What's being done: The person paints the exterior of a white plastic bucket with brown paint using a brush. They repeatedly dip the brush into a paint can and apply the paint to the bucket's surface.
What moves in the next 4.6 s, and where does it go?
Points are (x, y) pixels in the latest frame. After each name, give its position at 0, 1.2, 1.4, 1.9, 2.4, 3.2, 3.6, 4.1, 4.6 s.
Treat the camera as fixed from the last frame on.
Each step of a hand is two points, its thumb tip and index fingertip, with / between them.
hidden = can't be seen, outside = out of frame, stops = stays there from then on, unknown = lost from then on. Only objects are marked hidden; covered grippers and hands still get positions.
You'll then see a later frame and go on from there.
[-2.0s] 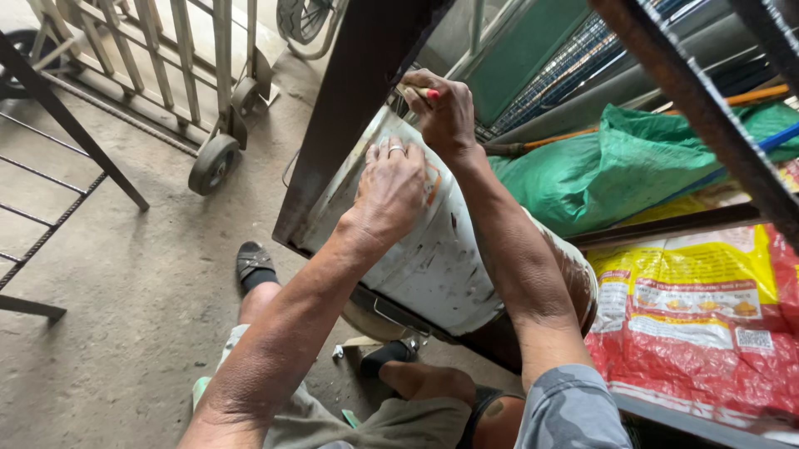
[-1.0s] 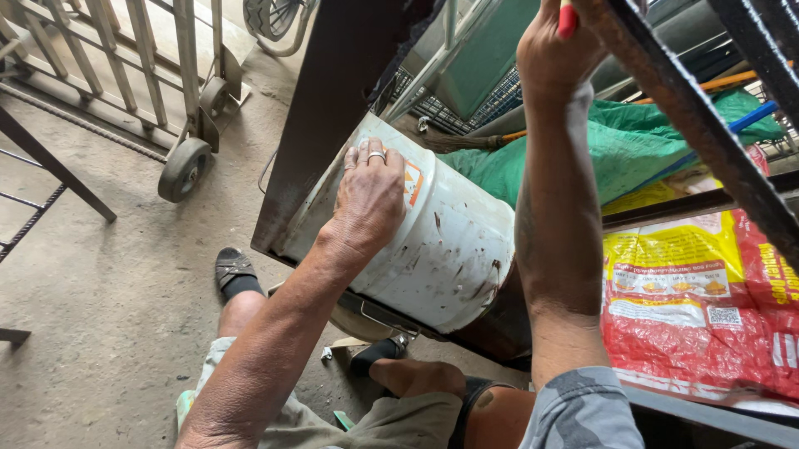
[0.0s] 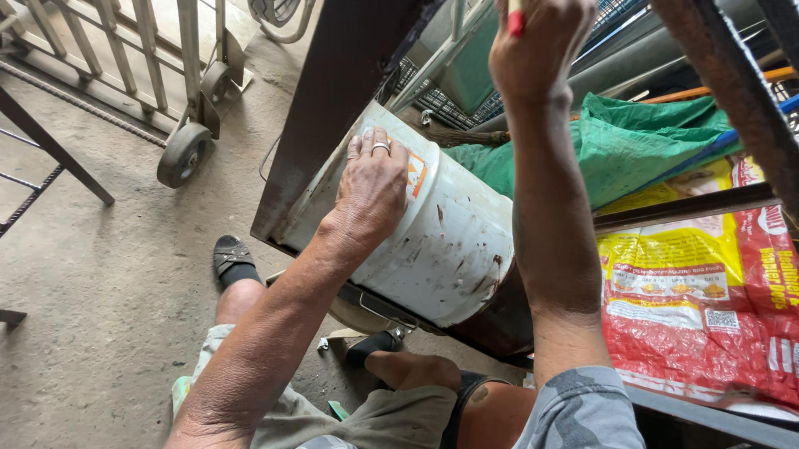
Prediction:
paintbrush with red-tipped wooden handle: (516, 12) hidden hidden (421, 101) (428, 87) outside outside outside (519, 30)
right hand: outside (396, 97)/(393, 77) (425, 82)/(414, 78) (411, 92)/(406, 77) (418, 90)/(417, 78) outside outside outside unknown

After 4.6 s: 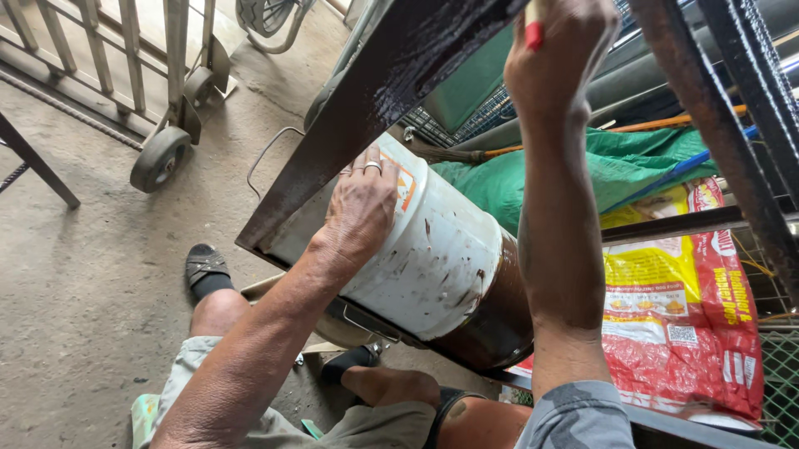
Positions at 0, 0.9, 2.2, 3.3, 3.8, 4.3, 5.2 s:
paintbrush with red-tipped wooden handle: (508, 57) (423, 119) (365, 84) hidden hidden (583, 43) (396, 64)
left hand: (385, 184)/(382, 161) (382, 187)/(385, 164) (386, 185)/(388, 174) stops

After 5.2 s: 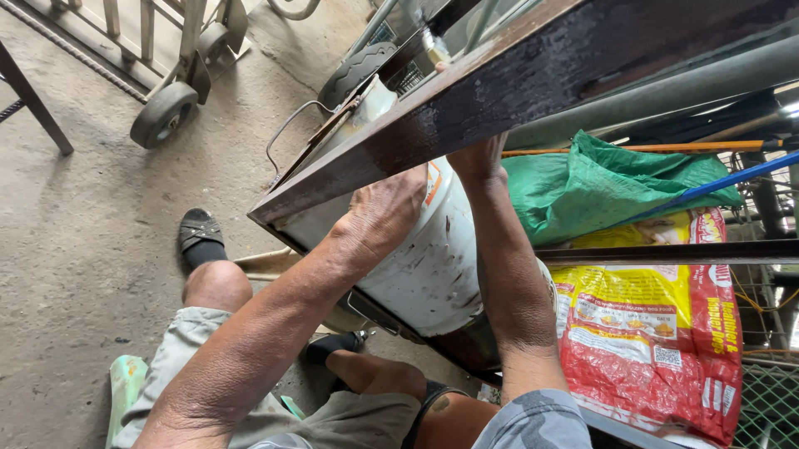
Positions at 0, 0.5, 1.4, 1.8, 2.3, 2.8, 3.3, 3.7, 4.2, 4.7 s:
paintbrush with red-tipped wooden handle: (439, 57) (406, 90) (427, 77) (441, 57) hidden hidden hidden (551, 18) (439, 49) (398, 93)
right hand: (439, 105)/(445, 76) (420, 103)/(415, 82) (460, 98)/(446, 75) (453, 71)/(450, 54) outside (637, 5)/outside (633, 3)/outside (566, 21)/outside (436, 93)/(436, 63) (402, 101)/(400, 83)

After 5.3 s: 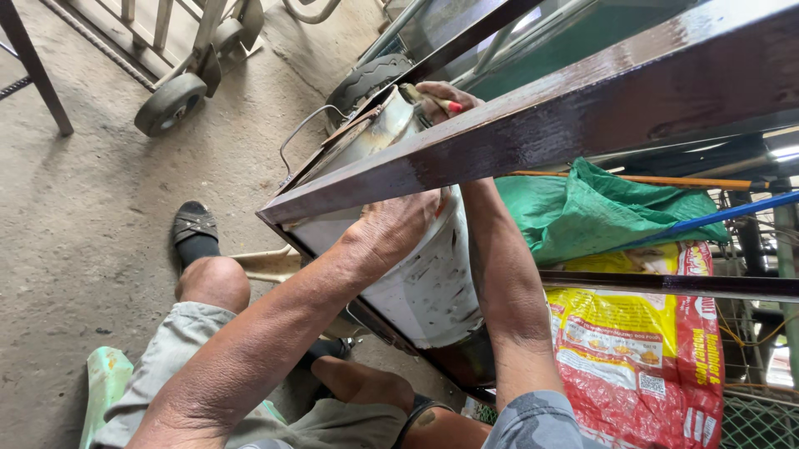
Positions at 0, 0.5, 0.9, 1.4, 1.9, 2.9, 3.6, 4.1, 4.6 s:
paintbrush with red-tipped wooden handle: (422, 97) (421, 98) (470, 73) (540, 28) (663, 102) (448, 80) (529, 113) (469, 355) (468, 326)
left hand: (425, 193)/(428, 189) (428, 195)/(431, 189) (423, 189)/(430, 182) (420, 188)/(429, 176) (419, 188)/(428, 179) (418, 188)/(423, 177) (428, 187)/(432, 167) (423, 139)/(426, 119) (286, 184)/(287, 169)
right hand: (425, 96)/(423, 84) (429, 95)/(426, 82) (469, 76)/(468, 63) (546, 68)/(568, 51) (639, 60)/(684, 42) (444, 117)/(452, 92) (515, 119)/(526, 114) (490, 394)/(475, 355) (478, 354)/(478, 322)

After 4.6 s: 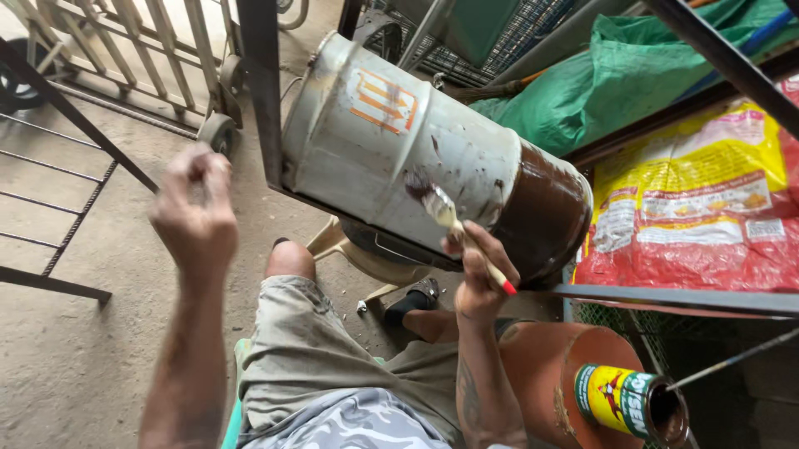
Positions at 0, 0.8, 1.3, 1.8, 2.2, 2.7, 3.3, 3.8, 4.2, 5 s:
paintbrush with red-tipped wooden handle: (457, 228) (361, 134) (361, 138) (362, 143) (367, 156) (385, 162) (382, 159) (445, 212) (686, 362) (629, 346)
yellow and green paint can: (628, 402) (628, 402) (628, 402) (628, 402) (628, 402) (628, 402) (628, 402) (628, 402) (628, 402) (578, 333)
left hand: (227, 161)/(222, 149) (304, 82)/(294, 78) (312, 82)/(307, 89) (302, 60)/(298, 77) (303, 69)/(316, 63) (273, 51)/(276, 21) (263, 82)/(223, 21) (377, 228)/(365, 204) (542, 332)/(557, 307) (550, 347)/(565, 300)
right hand: (472, 251)/(471, 222) (361, 161)/(359, 137) (357, 167)/(357, 143) (360, 170)/(356, 146) (368, 177)/(371, 159) (384, 201)/(398, 177) (377, 196)/(388, 175) (464, 244)/(459, 224) (706, 382)/(696, 364) (625, 343)/(629, 342)

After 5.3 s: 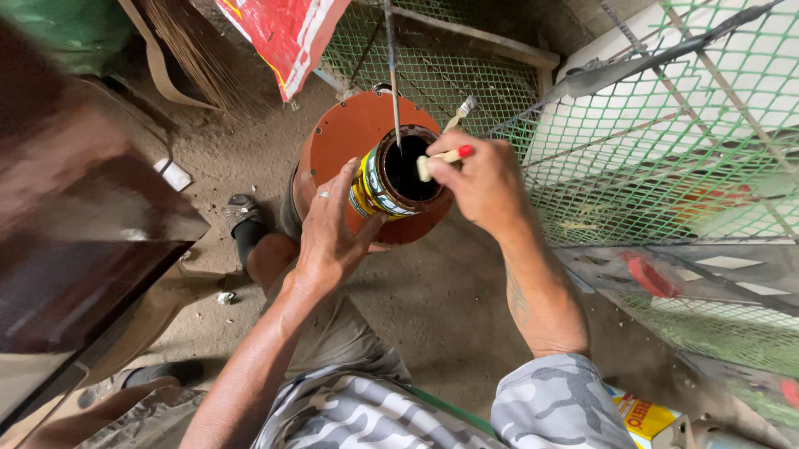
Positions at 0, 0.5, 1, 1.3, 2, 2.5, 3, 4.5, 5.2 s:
paintbrush with red-tipped wooden handle: (434, 162) (486, 154) (491, 168) (499, 171) (466, 177) (484, 181) (472, 133) (528, 160) outside
yellow and green paint can: (396, 175) (392, 175) (396, 169) (393, 171) (388, 168) (380, 157) (386, 150) (351, 201) (351, 201)
left hand: (383, 220)/(353, 159) (376, 219)/(349, 161) (382, 213)/(354, 152) (381, 213)/(354, 153) (374, 211)/(350, 151) (371, 201)/(341, 144) (372, 202)/(337, 146) outside outside
right hand: (431, 160)/(434, 153) (500, 144)/(495, 139) (512, 158)/(507, 161) (527, 159)/(522, 163) (474, 187)/(477, 166) (508, 193)/(507, 176) (500, 121)/(495, 130) (560, 188)/(538, 165) outside

